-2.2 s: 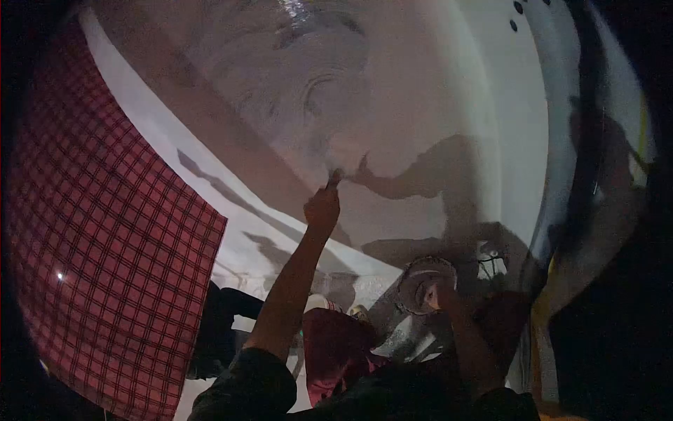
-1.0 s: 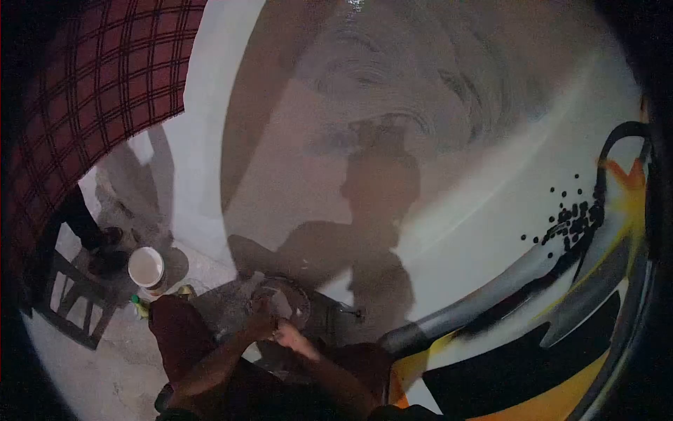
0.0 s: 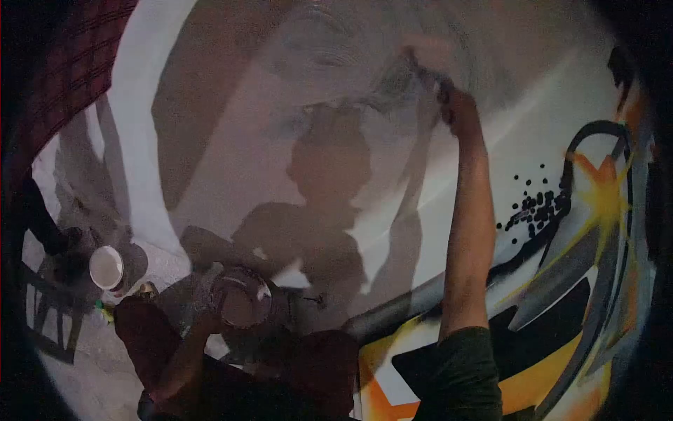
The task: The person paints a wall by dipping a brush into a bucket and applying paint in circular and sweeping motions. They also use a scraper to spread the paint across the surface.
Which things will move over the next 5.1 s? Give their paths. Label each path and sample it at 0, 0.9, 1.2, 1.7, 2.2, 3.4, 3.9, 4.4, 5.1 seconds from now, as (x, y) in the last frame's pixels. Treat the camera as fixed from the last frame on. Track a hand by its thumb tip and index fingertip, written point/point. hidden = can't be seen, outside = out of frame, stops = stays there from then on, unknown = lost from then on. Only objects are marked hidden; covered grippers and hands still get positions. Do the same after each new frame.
wide paint brush: (431, 63) (358, 70) outside outside (346, 1) (432, 96) (443, 139) (383, 143) (319, 138)
right hand: (446, 80)/(445, 96) (380, 90)/(388, 98) outside/(384, 19) outside/(385, 7) (349, 7)/outside (425, 116)/(415, 121) (445, 151)/(430, 159) (408, 158)/(412, 162) (333, 158)/(336, 156)

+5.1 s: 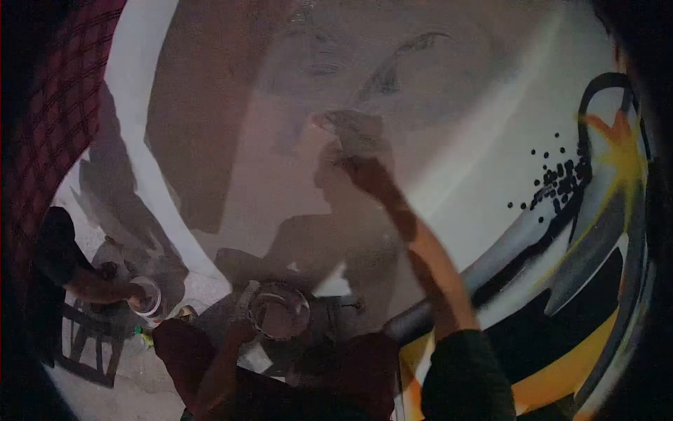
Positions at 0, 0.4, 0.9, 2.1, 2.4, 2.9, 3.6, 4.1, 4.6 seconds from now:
wide paint brush: (330, 147) (404, 90) (315, 103) (463, 99) (405, 135) (405, 126) (310, 193) (470, 69) (351, 165)
right hand: (346, 165)/(349, 161) (413, 113)/(411, 123) (342, 110)/(351, 110) (460, 111)/(444, 121) (422, 149)/(429, 152) (395, 144)/(378, 157) (324, 212)/(328, 213) (468, 84)/(460, 99) (362, 177)/(368, 185)

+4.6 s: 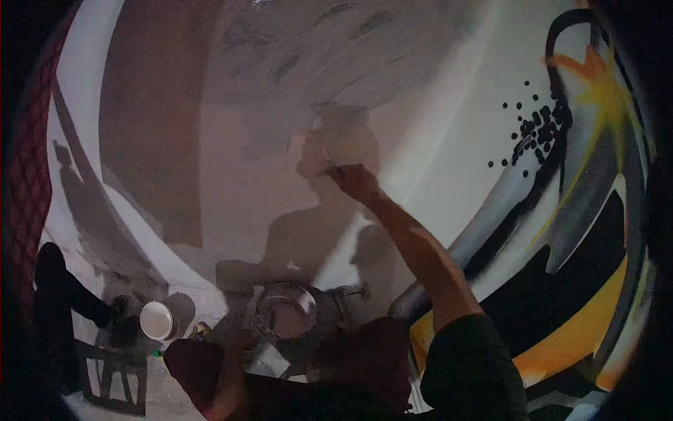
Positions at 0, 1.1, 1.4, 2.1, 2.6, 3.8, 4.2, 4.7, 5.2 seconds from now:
wide paint brush: (318, 156) (468, 15) (466, 20) (450, 45) (424, 81) (367, 131) (350, 140) (326, 151) (302, 159)
left hand: (261, 339)/(250, 334) (264, 340)/(254, 333) (264, 340)/(254, 333) (268, 336)/(260, 329) (272, 340)/(264, 328) (271, 335)/(264, 322) (269, 339)/(263, 322) (271, 329)/(264, 304) (272, 327)/(262, 300)
right hand: (330, 166)/(339, 172) (473, 33)/(480, 38) (469, 33)/(477, 39) (452, 64)/(457, 67) (430, 108)/(431, 113) (374, 166)/(375, 167) (353, 172)/(356, 171) (334, 179)/(336, 180) (316, 183)/(318, 178)

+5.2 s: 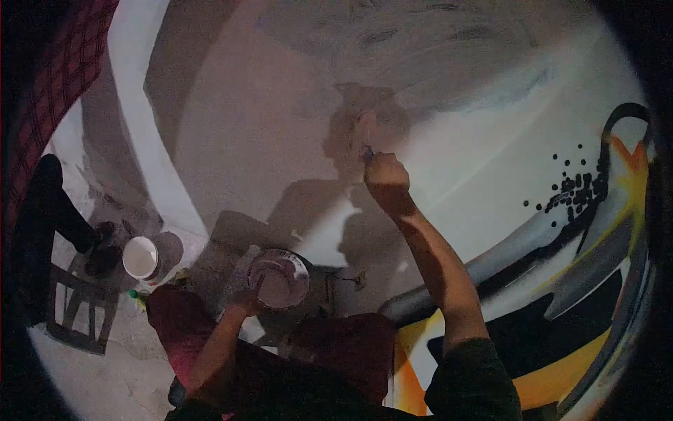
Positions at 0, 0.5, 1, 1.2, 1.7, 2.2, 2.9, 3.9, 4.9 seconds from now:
wide paint brush: (365, 135) (332, 137) (336, 132) (364, 105) (519, 62) (530, 48) (329, 64) (527, 58) (529, 67)
left hand: (270, 297)/(269, 266) (263, 301)/(259, 277) (260, 296)/(254, 276) (254, 304)/(248, 286) (252, 305)/(246, 292) (256, 303)/(248, 292) (247, 298)/(242, 290) (246, 297)/(235, 289) (259, 290)/(252, 278)
right hand: (372, 164)/(375, 159) (342, 162)/(347, 161) (351, 143)/(365, 148) (387, 111)/(401, 115) (533, 74)/(543, 86) (538, 50)/(543, 52) (336, 102)/(337, 98) (536, 67)/(548, 85) (542, 66)/(547, 69)

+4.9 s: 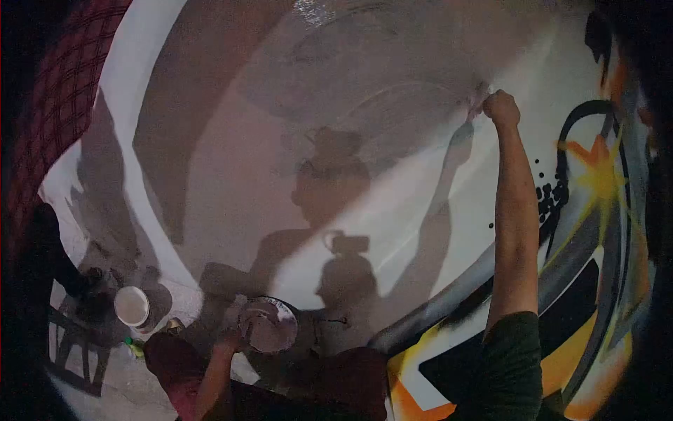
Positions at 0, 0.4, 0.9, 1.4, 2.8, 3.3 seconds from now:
wide paint brush: (478, 102) (412, 47) (301, 48) (227, 104) (466, 111) (381, 206)
left hand: (251, 335)/(243, 325) (249, 339)/(243, 328) (244, 341)/(236, 334) (239, 340)/(232, 333) (239, 347)/(227, 339) (244, 348)/(232, 340)
right hand: (490, 99)/(495, 99) (413, 47)/(423, 48) (289, 79)/(290, 74) (239, 143)/(234, 134) (476, 128)/(477, 146) (379, 224)/(370, 239)

